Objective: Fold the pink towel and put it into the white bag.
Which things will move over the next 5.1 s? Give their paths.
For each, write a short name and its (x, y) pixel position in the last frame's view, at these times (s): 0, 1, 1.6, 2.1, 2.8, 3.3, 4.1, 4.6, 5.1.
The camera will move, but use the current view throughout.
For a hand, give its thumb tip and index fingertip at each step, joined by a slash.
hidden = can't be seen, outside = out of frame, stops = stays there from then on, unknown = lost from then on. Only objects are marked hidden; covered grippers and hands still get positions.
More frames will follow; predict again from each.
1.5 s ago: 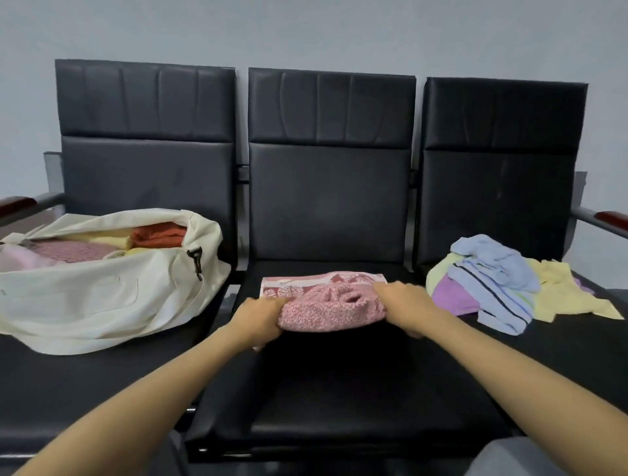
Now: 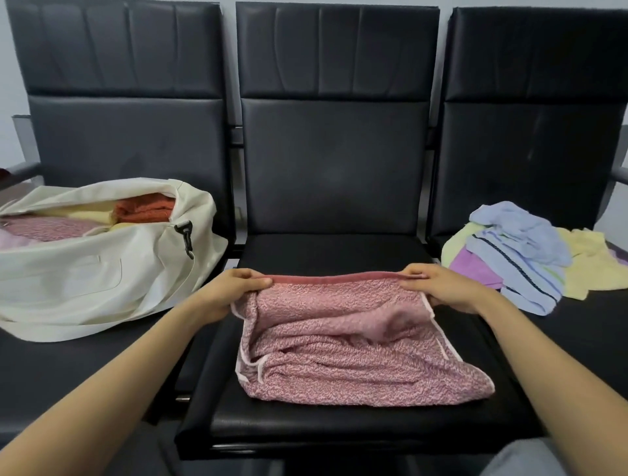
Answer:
pink speckled towel: (348, 343) (350, 350) (355, 324) (336, 233) (350, 229) (335, 308) (338, 361) (336, 339) (326, 333)
left hand: (276, 286)/(271, 287) (269, 300)/(254, 283) (257, 273)/(240, 268) (191, 115)/(178, 118) (209, 131)/(209, 138) (227, 255)/(228, 267) (239, 306)/(232, 313) (267, 307)/(243, 295) (267, 285)/(262, 293)
right hand: (395, 285)/(393, 287) (389, 287)/(398, 281) (438, 239)/(441, 237) (518, 124)/(507, 130) (512, 118)/(489, 132) (454, 238)/(459, 260) (415, 300)/(419, 318) (413, 290)/(420, 294) (333, 329)/(339, 302)

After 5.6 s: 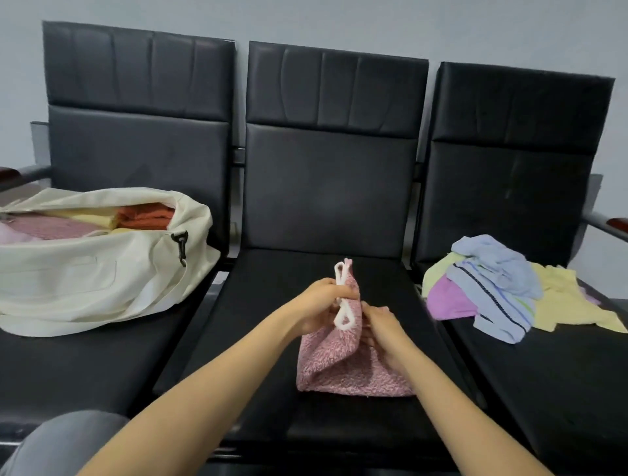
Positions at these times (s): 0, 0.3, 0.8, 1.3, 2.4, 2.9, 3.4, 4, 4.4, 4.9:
pink speckled towel: (343, 351) (366, 360) (371, 349) (357, 349) (336, 310) (289, 306) (185, 242) (122, 216) (142, 223) (145, 223)
left hand: (357, 297)/(352, 293) (379, 307)/(390, 316) (363, 344)/(357, 319) (345, 334)/(313, 331) (308, 330)/(307, 267) (262, 318)/(255, 295) (164, 227)/(147, 215) (96, 213)/(87, 205) (125, 231)/(117, 229) (127, 237)/(138, 226)
right hand: (357, 306)/(345, 316) (382, 295)/(374, 322) (404, 332)/(408, 309) (367, 342)/(372, 320) (356, 335)/(355, 282) (321, 311)/(321, 294) (219, 234)/(237, 222) (152, 222)/(171, 210) (179, 228)/(190, 222) (171, 227)/(200, 207)

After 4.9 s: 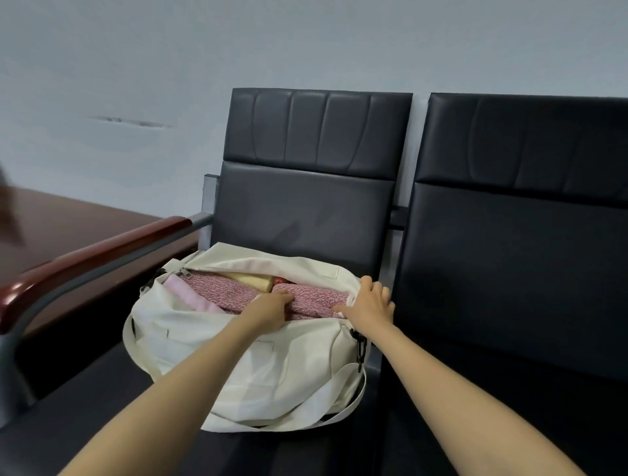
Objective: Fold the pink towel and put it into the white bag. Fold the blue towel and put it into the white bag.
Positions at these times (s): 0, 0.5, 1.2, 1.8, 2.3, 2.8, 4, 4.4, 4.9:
light blue striped towel: outside outside outside outside outside outside (513, 448) (511, 450) (526, 456)
left hand: (284, 310)/(292, 294) (302, 299)/(315, 285) outside outside outside outside (569, 473)/(552, 461) (482, 462)/(478, 428) outside
right hand: (331, 304)/(361, 281) (373, 296)/(386, 289) outside outside outside outside outside outside outside

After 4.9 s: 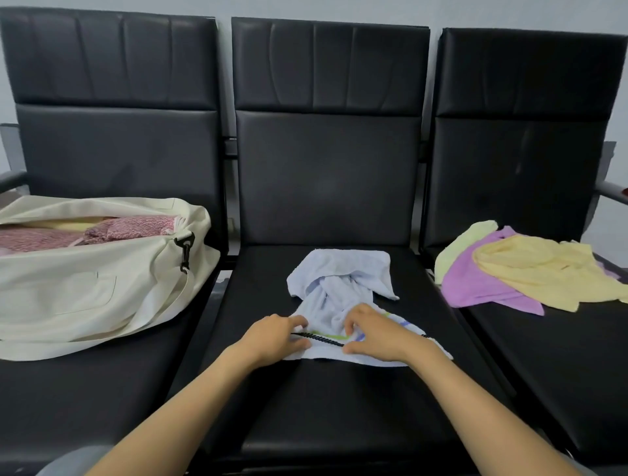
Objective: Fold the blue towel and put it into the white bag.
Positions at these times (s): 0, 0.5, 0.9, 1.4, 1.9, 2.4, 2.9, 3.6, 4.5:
light blue striped towel: (341, 306) (342, 313) (351, 322) (342, 305) (352, 348) (343, 338) (350, 331) (334, 305) (338, 351)
left hand: (309, 338)/(305, 324) (312, 336)/(308, 333) (317, 345)/(313, 337) (333, 298)/(309, 276) (320, 226)/(320, 221) (308, 253)/(319, 245) (318, 228)/(335, 229) (271, 220)/(277, 210) (285, 373)/(269, 342)
right hand: (342, 348)/(344, 332) (361, 344)/(364, 334) (374, 350)/(375, 338) (398, 267)/(389, 270) (402, 298)/(423, 282) (401, 232)/(389, 233) (396, 265)/(380, 259) (407, 222)/(406, 220) (386, 354)/(383, 336)

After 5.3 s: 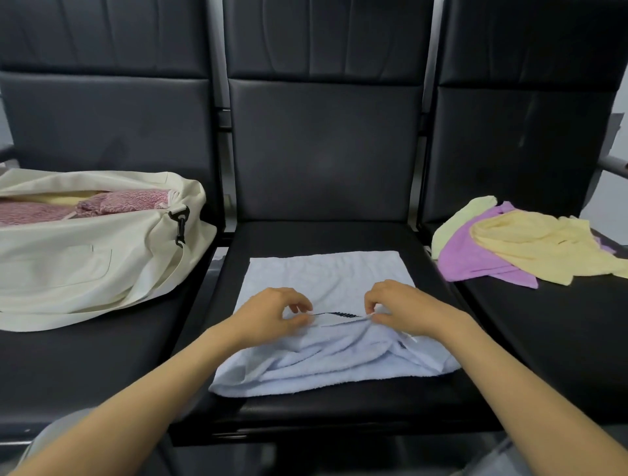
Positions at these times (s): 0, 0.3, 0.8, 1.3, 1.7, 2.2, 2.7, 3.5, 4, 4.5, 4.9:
light blue striped towel: (332, 326) (334, 323) (335, 333) (339, 331) (338, 341) (338, 341) (338, 323) (327, 241) (339, 277) (328, 273) (333, 255)
left hand: (313, 316)/(313, 309) (312, 296)/(299, 309) (271, 318)/(266, 321) (261, 255)/(258, 256) (260, 268)/(249, 270) (266, 280)/(260, 280) (257, 245)/(238, 250) (194, 132)/(170, 139) (190, 120)/(195, 131) (186, 138)/(184, 146) (226, 128)/(221, 130)
right hand: (370, 313)/(368, 315) (370, 270)/(364, 273) (401, 306)/(403, 316) (405, 254)/(403, 254) (390, 265)/(398, 267) (383, 281)/(390, 279) (425, 256)/(436, 252) (474, 153)/(478, 128) (533, 105)/(513, 94) (508, 120)/(515, 125) (448, 133)/(451, 138)

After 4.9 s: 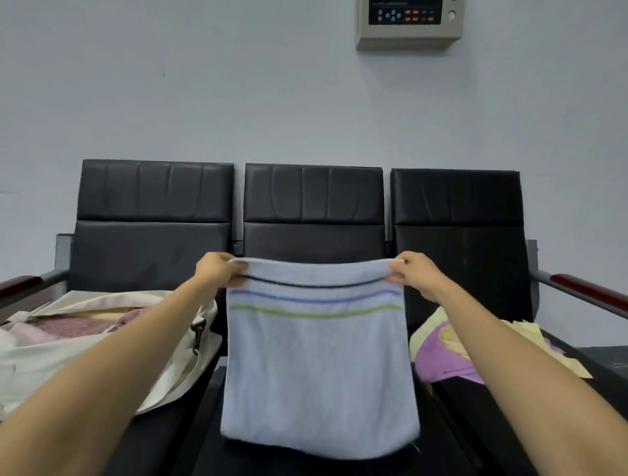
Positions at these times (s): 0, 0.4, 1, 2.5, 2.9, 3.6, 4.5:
light blue striped towel: (319, 355) (315, 295) (326, 417) (323, 404) (358, 405) (368, 401) (361, 405)
left hand: (247, 267)/(244, 269) (242, 287)/(246, 285) (249, 384)/(249, 390) (271, 361)/(280, 344) (364, 372)/(364, 348) (353, 380)/(352, 377) (344, 394)/(321, 375)
right hand: (390, 267)/(392, 271) (395, 277)/(394, 285) (393, 383)/(391, 390) (328, 400)/(333, 376) (385, 373)/(376, 386) (393, 398)/(386, 375) (373, 393)/(382, 375)

